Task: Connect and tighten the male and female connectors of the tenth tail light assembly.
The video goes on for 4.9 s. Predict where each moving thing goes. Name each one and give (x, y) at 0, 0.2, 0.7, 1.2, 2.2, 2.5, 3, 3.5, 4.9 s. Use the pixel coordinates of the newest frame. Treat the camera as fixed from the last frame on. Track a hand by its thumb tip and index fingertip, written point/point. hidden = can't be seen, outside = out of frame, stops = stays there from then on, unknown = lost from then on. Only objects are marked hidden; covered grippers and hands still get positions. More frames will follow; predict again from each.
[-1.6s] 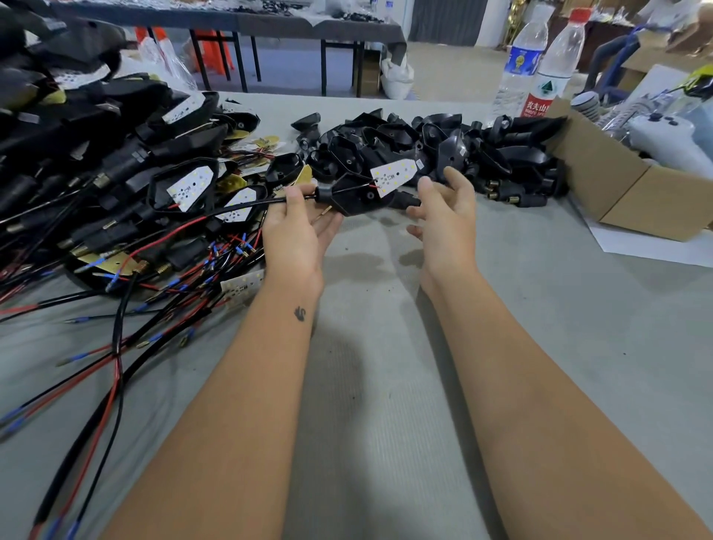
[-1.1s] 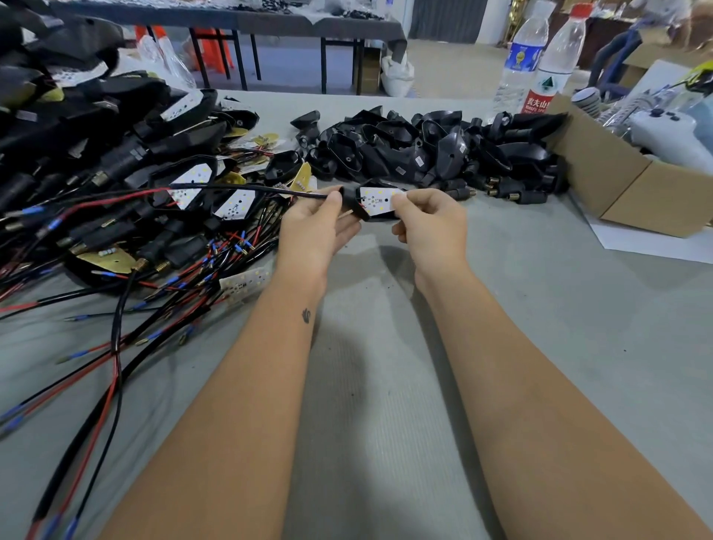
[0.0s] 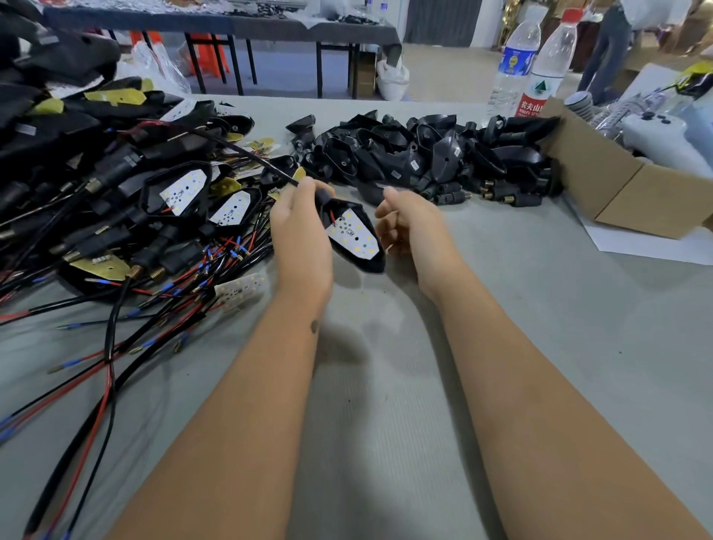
black tail light with white LED board and cable: (354, 235) (372, 249) (378, 309) (394, 359) (395, 380) (398, 380) (391, 373) stops
black stalk connector with brass thread: hidden hidden hidden hidden hidden hidden (413, 219) (412, 194) (372, 202)
left hand: (313, 188)/(333, 195) (332, 183)/(353, 203) (401, 228)/(392, 265) (302, 187)/(332, 189) (323, 201)/(342, 198) (323, 211)/(341, 201) (339, 203)/(352, 201) (363, 212)/(363, 218) (344, 199)/(357, 207)
right hand: (383, 192)/(379, 216) (384, 190)/(378, 216) (378, 209)/(373, 216) (338, 273)/(352, 270) (448, 211)/(448, 174) (450, 218)/(443, 207) (418, 218)/(417, 208) (411, 186)/(408, 190) (365, 206)/(363, 200)

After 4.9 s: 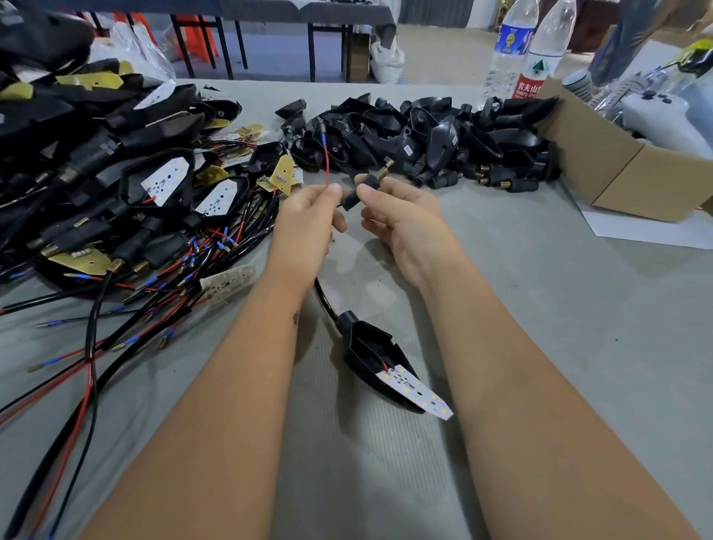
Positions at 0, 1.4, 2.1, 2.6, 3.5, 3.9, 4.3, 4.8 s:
black tail light with white LED board and cable: (384, 366) (368, 397) (373, 389) (371, 389) (374, 389) (377, 389) (384, 384) (401, 385)
left hand: (334, 186)/(348, 195) (305, 191)/(312, 176) (346, 186)/(345, 198) (336, 187)/(337, 203) (334, 184)/(340, 205) (328, 181)/(335, 203) (326, 179)/(330, 205) (337, 185)/(337, 202)
right hand: (356, 194)/(353, 187) (389, 188)/(393, 179) (394, 186)/(398, 180) (393, 186)/(396, 180) (391, 186)/(396, 181) (389, 189)/(395, 180) stops

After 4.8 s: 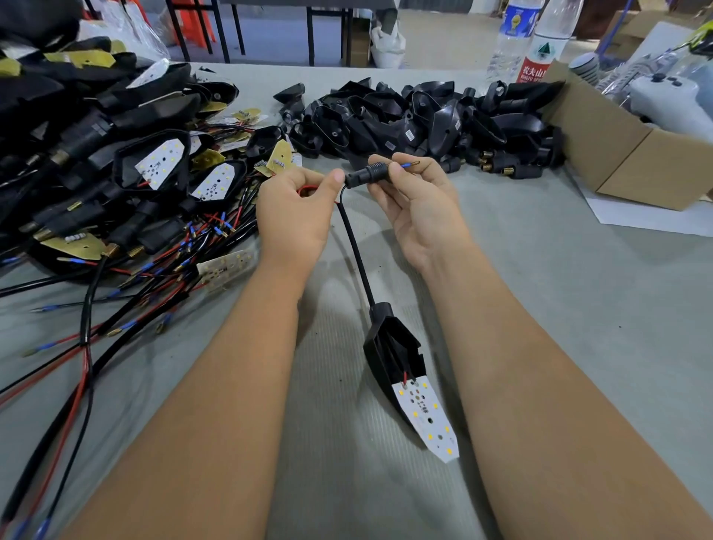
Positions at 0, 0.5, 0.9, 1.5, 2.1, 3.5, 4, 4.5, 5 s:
black tail light with white LED board and cable: (401, 372) (402, 372) (402, 371) (405, 374) (406, 375) (397, 369) (386, 364) (325, 365) (327, 364)
black stalk connector with brass thread: (369, 175) (367, 178) (372, 178) (372, 179) (361, 180) (364, 176) (389, 172) (378, 177) (356, 191)
left hand: (337, 169)/(337, 187) (341, 172)/(338, 192) (341, 180)/(345, 185) (332, 170)/(337, 181) (321, 176)/(329, 185) (350, 187)/(342, 179) (360, 203)/(357, 191) (334, 201)/(347, 185) (331, 195)/(344, 179)
right hand: (387, 172)/(394, 165) (375, 176)/(391, 166) (378, 177)/(398, 170) (377, 175)/(396, 165) (365, 174)/(375, 166) (366, 172)/(381, 171) (395, 165)/(402, 167) (410, 158)/(381, 162) (362, 158)/(358, 187)

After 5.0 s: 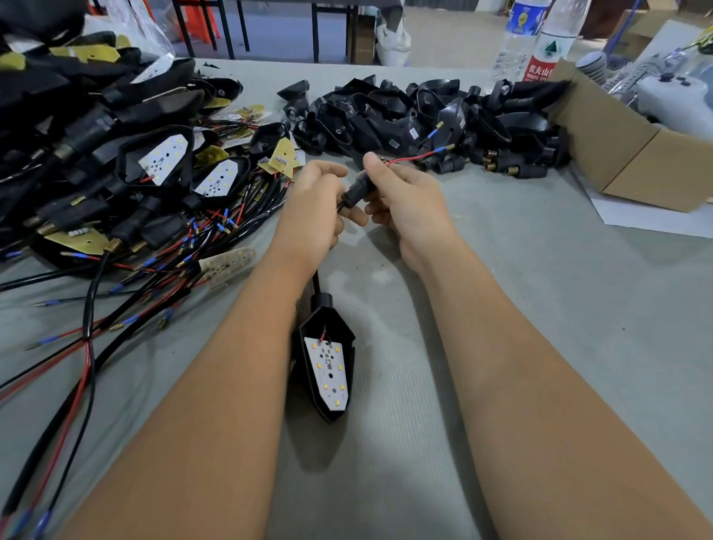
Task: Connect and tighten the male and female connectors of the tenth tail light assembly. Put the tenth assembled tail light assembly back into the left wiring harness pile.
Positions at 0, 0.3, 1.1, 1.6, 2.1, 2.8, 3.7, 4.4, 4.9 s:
black tail light with white LED board and cable: (328, 363) (328, 363) (302, 273) (351, 250) (411, 193) (444, 171) (463, 144) (411, 59) (496, 140)
black stalk connector with brass thread: (359, 189) (359, 196) (338, 205) (327, 163) (343, 181) (385, 186) (414, 163) (339, 57) (454, 111)
left hand: (334, 193)/(347, 177) (356, 180)/(369, 203) (334, 187)/(353, 211) (316, 154)/(341, 165) (314, 166)/(327, 193) (359, 192)/(358, 196) (395, 163)/(389, 168) (234, 119)/(231, 150) (295, 76)/(317, 97)
right hand: (365, 156)/(361, 185) (381, 160)/(365, 174) (384, 162)/(369, 179) (334, 221)/(323, 196) (387, 191)/(398, 176) (448, 147)/(443, 158) (464, 148)/(443, 158) (405, 69)/(376, 63) (487, 147)/(472, 132)

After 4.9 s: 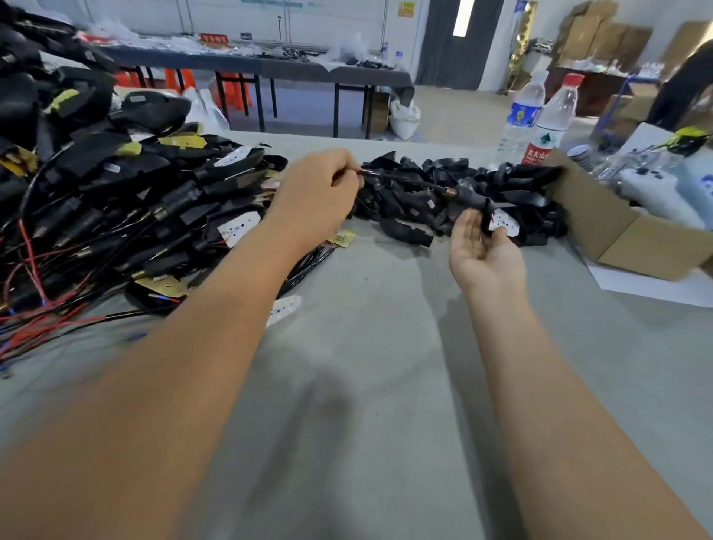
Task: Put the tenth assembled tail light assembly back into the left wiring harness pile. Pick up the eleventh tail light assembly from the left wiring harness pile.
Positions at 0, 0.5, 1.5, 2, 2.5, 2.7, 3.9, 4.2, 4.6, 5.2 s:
black tail light with white LED board and cable: (501, 220) (305, 124) hidden hidden hidden hidden hidden hidden hidden hidden
black stalk connector with brass thread: (468, 197) (248, 127) hidden hidden hidden hidden hidden hidden hidden hidden
white LED board with red and black cable: (283, 308) (283, 308) (298, 305) (458, 220) (516, 221) (477, 236) (551, 297) stops
black tail light housing: (405, 233) (405, 233) (405, 233) (405, 233) (405, 233) (405, 233) (373, 251) (369, 247) (377, 256) (389, 234)
left hand: (348, 170)/(363, 185) (96, 131)/(104, 147) (295, 248)/(308, 267) (326, 239)/(338, 262) (367, 237)/(380, 263) (365, 253)/(382, 260) (369, 246)/(376, 254) (352, 251)/(353, 227) (369, 262)/(373, 257) (374, 250)/(362, 216)
right hand: (494, 222)/(482, 212) (303, 136)/(286, 137) (287, 288)/(300, 297) (468, 207)/(457, 217) (507, 225)/(497, 227) (428, 219)/(411, 227) (387, 232)/(380, 240) (408, 232)/(404, 238) (402, 238)/(402, 238) (384, 234)/(393, 237)

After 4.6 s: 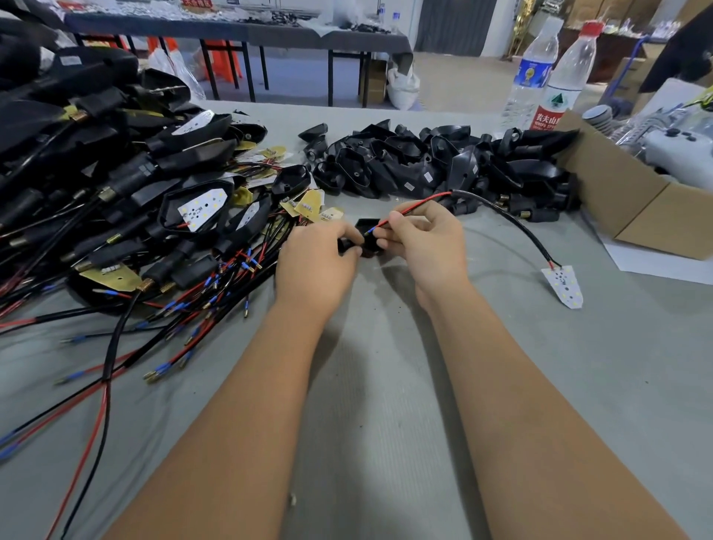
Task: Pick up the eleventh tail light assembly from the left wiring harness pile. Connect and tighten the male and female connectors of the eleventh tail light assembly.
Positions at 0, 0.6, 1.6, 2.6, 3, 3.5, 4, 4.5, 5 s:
white LED board with red and black cable: (564, 285) (568, 288) (557, 297) (468, 218) (430, 192) (427, 209) (389, 232) (359, 250) (385, 312)
black tail light housing: (367, 237) (378, 212) (357, 213) (363, 214) (345, 203) (345, 204) (379, 229) (364, 243) (385, 309)
left hand: (356, 245)/(361, 239) (360, 231)/(345, 191) (316, 198)/(344, 184) (326, 205)/(352, 202) (290, 202)/(320, 196) (287, 202)/(317, 198) (339, 207)/(363, 212) (319, 201)/(352, 216) (398, 241)/(408, 274)
right hand: (394, 216)/(393, 217) (373, 212)/(382, 216) (383, 196)/(375, 207) (361, 225)/(360, 221) (354, 246)/(372, 222) (410, 217)/(412, 201) (376, 220)/(387, 220) (356, 235)/(367, 232) (398, 197)/(375, 223)

